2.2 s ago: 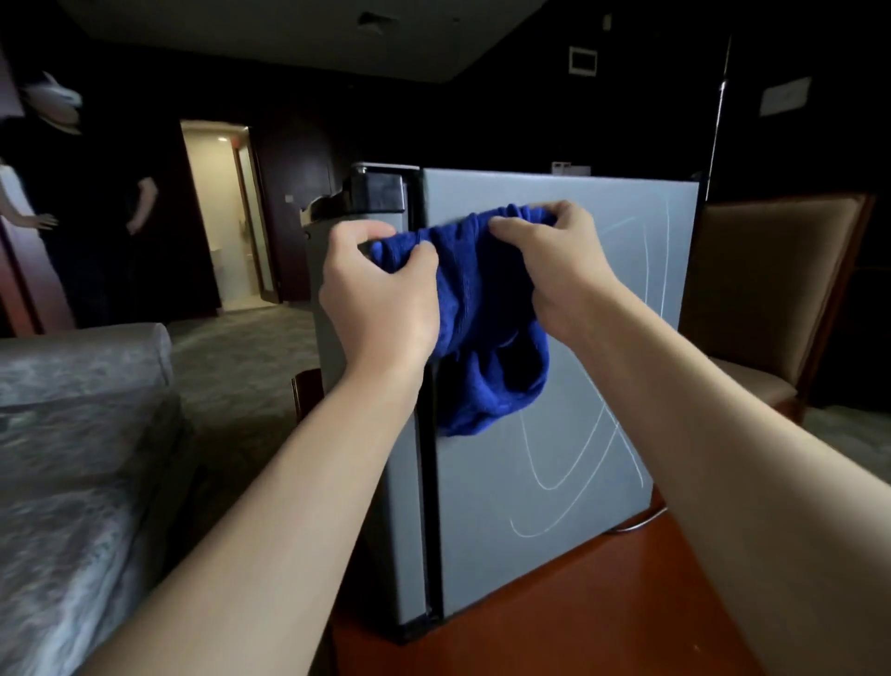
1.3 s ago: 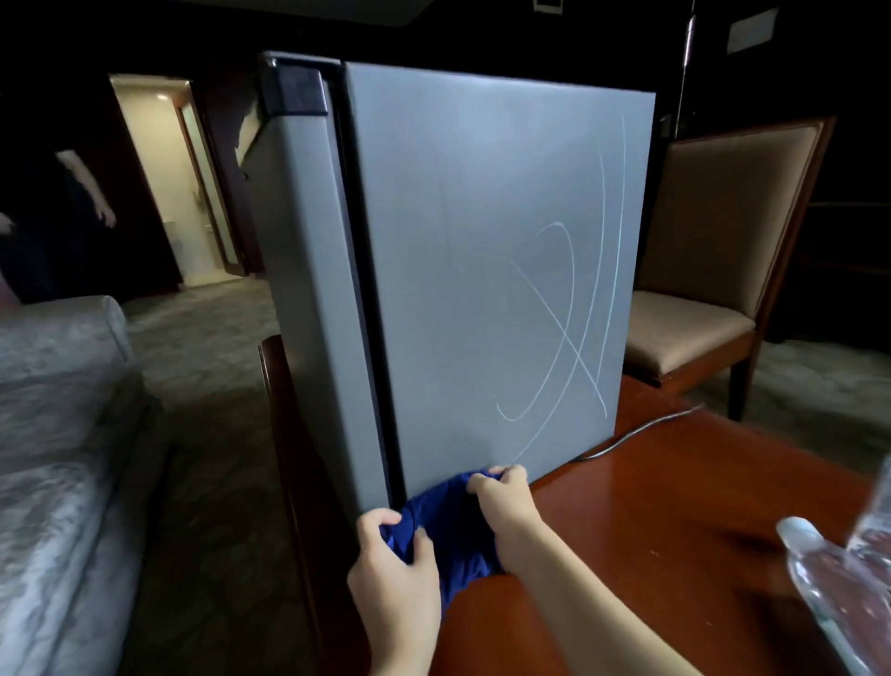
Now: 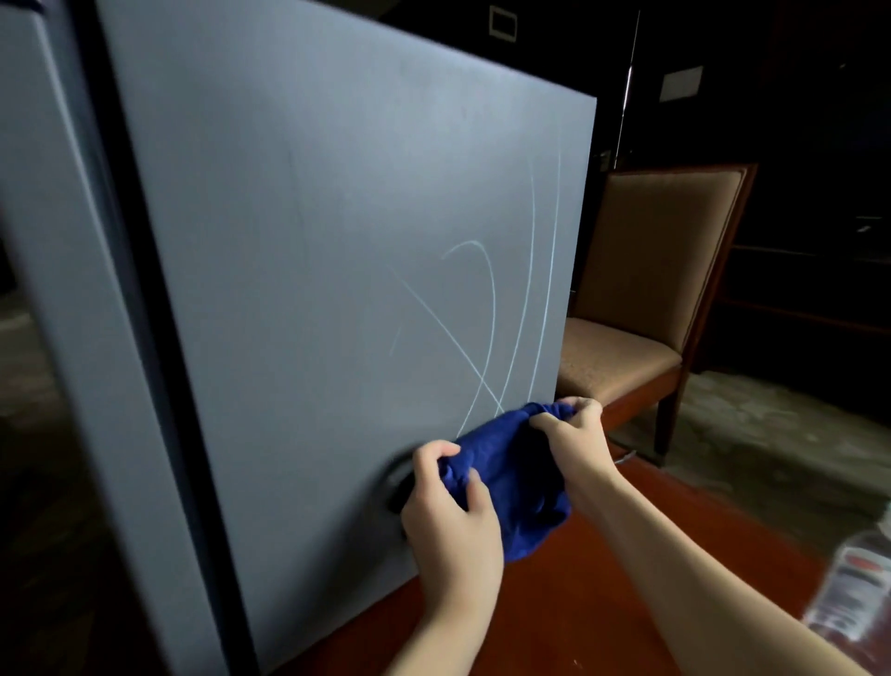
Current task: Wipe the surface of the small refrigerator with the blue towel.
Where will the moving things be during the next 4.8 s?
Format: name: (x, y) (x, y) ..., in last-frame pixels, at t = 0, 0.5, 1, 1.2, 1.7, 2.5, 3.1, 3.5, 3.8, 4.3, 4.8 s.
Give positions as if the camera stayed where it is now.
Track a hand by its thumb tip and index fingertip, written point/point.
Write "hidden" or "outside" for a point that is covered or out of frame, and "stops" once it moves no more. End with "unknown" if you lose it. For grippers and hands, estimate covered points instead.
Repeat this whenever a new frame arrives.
blue towel: (511, 478) (409, 545) (532, 462) (535, 446) (504, 488) (567, 259) (550, 314) (567, 172) (505, 165) (374, 202) (497, 407)
left hand: (467, 472)/(461, 452) (352, 541)/(333, 519) (493, 444)/(487, 431) (494, 429)/(489, 416) (466, 480)/(448, 463) (527, 238)/(514, 223) (509, 273)/(497, 258) (515, 102)/(498, 84) (434, 89)/(411, 67) (268, 74)/(234, 38) (458, 380)/(452, 364)
right hand: (534, 419)/(558, 404) (443, 471)/(472, 457) (547, 412)/(572, 400) (553, 393)/(576, 385) (530, 418)/(539, 417) (582, 220)/(603, 195) (566, 259)/(584, 244) (583, 103)/(607, 80) (532, 80)/(555, 54) (442, 99)/(467, 84) (529, 350)/(548, 341)

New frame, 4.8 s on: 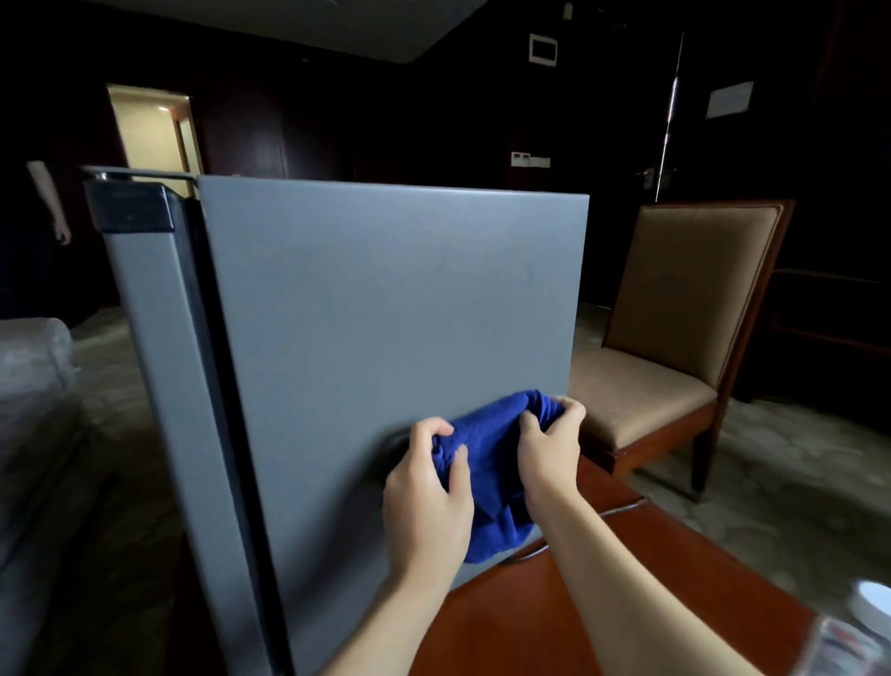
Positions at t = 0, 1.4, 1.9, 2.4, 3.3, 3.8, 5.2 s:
blue towel: (494, 467) (353, 657) (358, 661) (451, 602) (282, 609) (177, 438) (185, 587)
left hand: (458, 446)/(452, 434) (283, 675)/(270, 655) outside/(283, 664) (408, 616)/(398, 601) (207, 574)/(192, 548) (76, 398)/(59, 372) (135, 546)/(119, 519)
right hand: (529, 412)/(546, 404) (383, 604)/(407, 595) (399, 600)/(414, 587) (483, 554)/(498, 545) (339, 517)/(367, 501) (207, 314)/(239, 288) (251, 475)/(251, 471)

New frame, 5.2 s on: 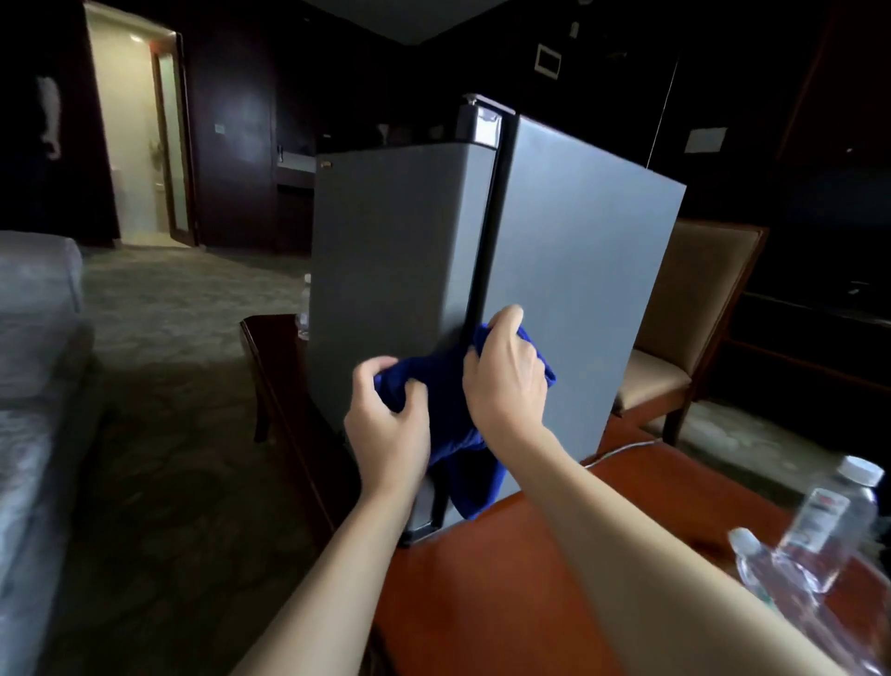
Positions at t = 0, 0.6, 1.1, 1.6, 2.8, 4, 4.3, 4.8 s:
blue towel: (447, 411) (412, 543) (428, 562) (366, 572) (398, 518) (222, 312) (227, 288) (277, 285)
left hand: (412, 380)/(400, 360) (377, 519)/(375, 497) (388, 537)/(384, 517) (334, 537)/(336, 512) (328, 483)/(329, 479) (198, 269)/(203, 300) (225, 257)/(225, 281) (277, 269)/(280, 284)
right hand: (490, 340)/(497, 336) (452, 525)/(466, 520) (464, 529)/(476, 515) (420, 550)/(425, 537) (459, 460)/(465, 463) (273, 290)/(284, 311) (229, 267)/(264, 291) (284, 284)/(295, 292)

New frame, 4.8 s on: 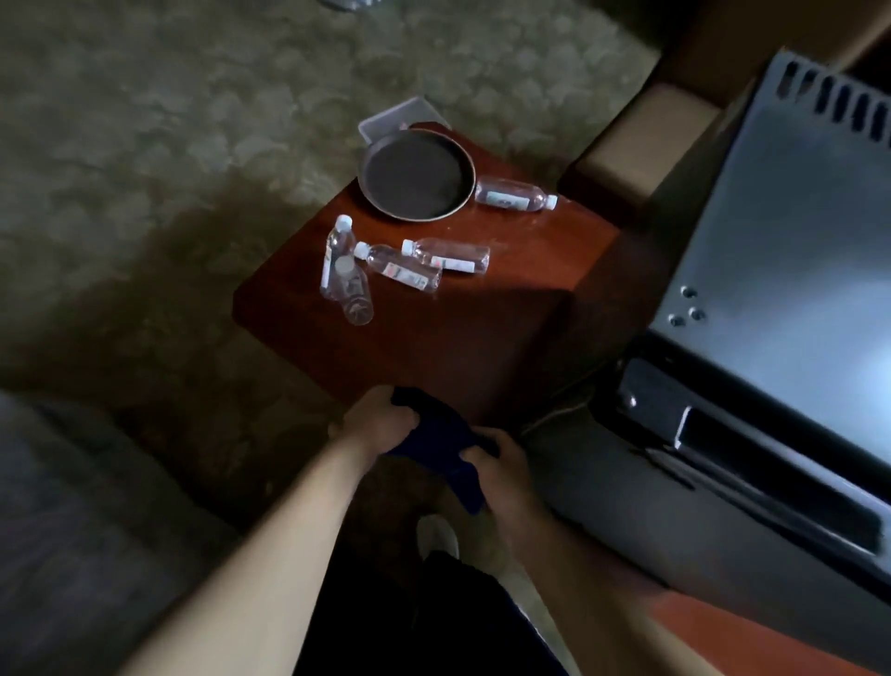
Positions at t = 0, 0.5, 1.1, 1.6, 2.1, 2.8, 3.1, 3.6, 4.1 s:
blue towel: (439, 439) (438, 393) (430, 434) (434, 466) (450, 460) (480, 458) (501, 454) (520, 455) (466, 475)
left hand: (417, 412)/(396, 388) (427, 360)/(451, 305) (456, 397)/(466, 393) (482, 445)/(492, 437) (488, 437)/(508, 418) (522, 405)/(512, 416) (546, 392)/(529, 401) (570, 378)/(554, 386) (491, 432)/(509, 420)
right hand: (464, 448)/(466, 432) (472, 399)/(488, 401) (462, 459)/(468, 448) (439, 476)/(439, 486) (479, 485)/(480, 487) (531, 473)/(544, 473) (568, 468)/(579, 473) (582, 474)/(614, 492) (505, 491)/(513, 496)

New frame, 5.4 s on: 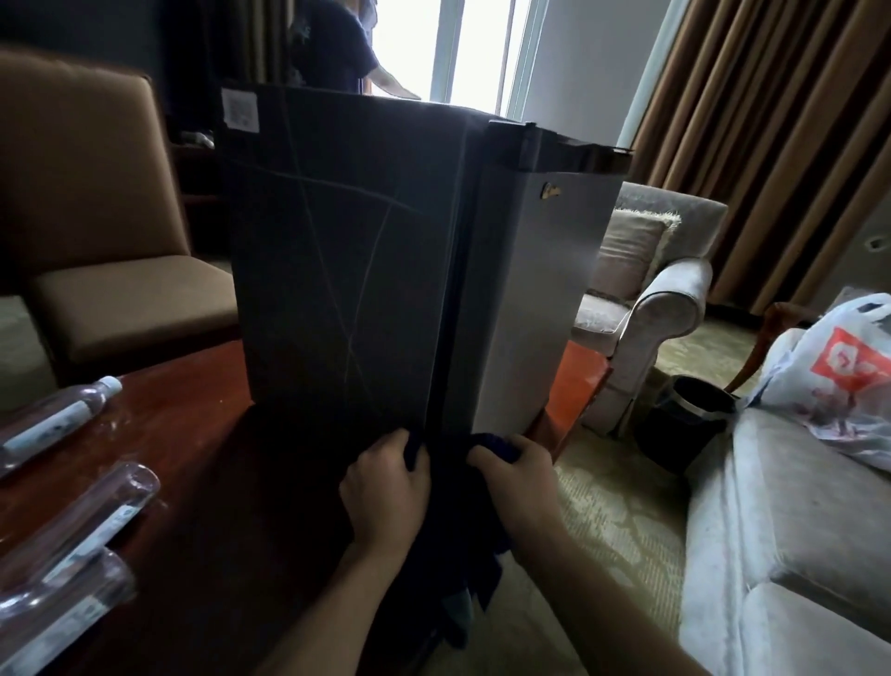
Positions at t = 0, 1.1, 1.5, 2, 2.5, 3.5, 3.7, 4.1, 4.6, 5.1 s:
blue towel: (457, 523) (468, 314) (452, 512) (441, 523) (446, 325) (388, 421) (418, 310) (436, 300) (421, 350) (347, 471)
left hand: (420, 448)/(414, 466) (466, 166)/(453, 139) (429, 415)/(405, 387) (402, 443)/(397, 438) (394, 237)/(369, 236) (354, 358)/(346, 351) (361, 221)/(338, 225) (409, 211)/(376, 197) (369, 262)/(351, 255) (353, 476)/(344, 466)
right hand: (467, 452)/(475, 460) (515, 264)/(509, 267) (472, 447)/(480, 442) (458, 478)/(472, 471) (475, 238)/(497, 217) (431, 425)/(427, 382) (448, 217)/(456, 174) (453, 203)/(460, 159) (421, 238)/(413, 211) (366, 488)/(352, 462)

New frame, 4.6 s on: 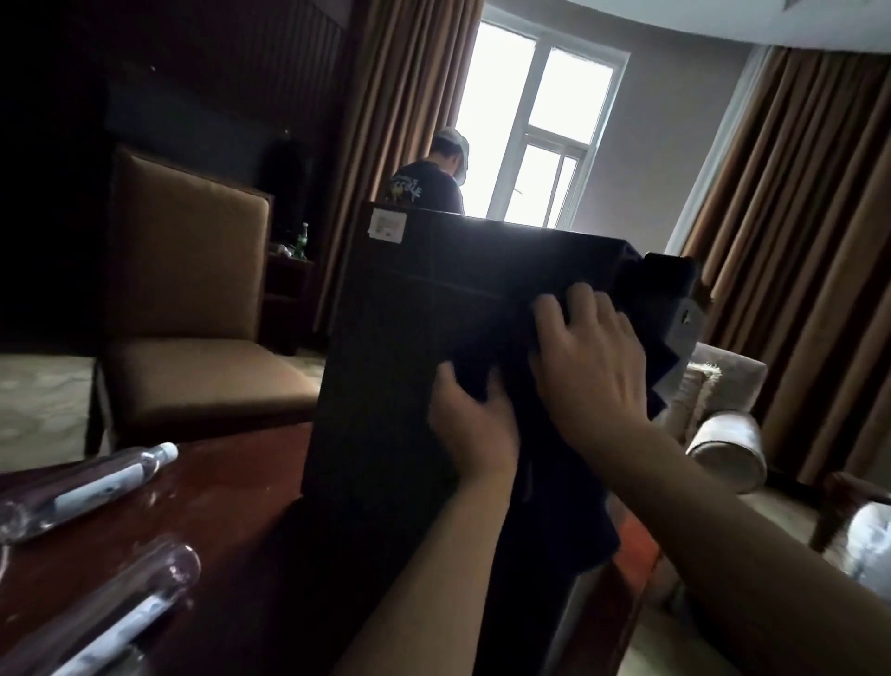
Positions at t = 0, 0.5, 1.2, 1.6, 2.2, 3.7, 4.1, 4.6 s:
blue towel: (543, 460) (409, 600) (466, 458) (534, 504) (445, 630) (368, 558) (308, 506) (285, 470)
left hand: (497, 363)/(476, 355) (413, 608)/(400, 594) (452, 446)/(445, 431) (490, 466)/(482, 452) (420, 604)/(422, 578) (366, 554)/(361, 542) (311, 508)/(314, 494) (284, 484)/(300, 471)
right hand: (555, 347)/(557, 321) (431, 628)/(424, 588) (483, 441)/(482, 410) (559, 472)/(559, 436) (477, 601)/(472, 579) (396, 572)/(388, 553) (324, 514)/(320, 493) (295, 490)/(293, 466)

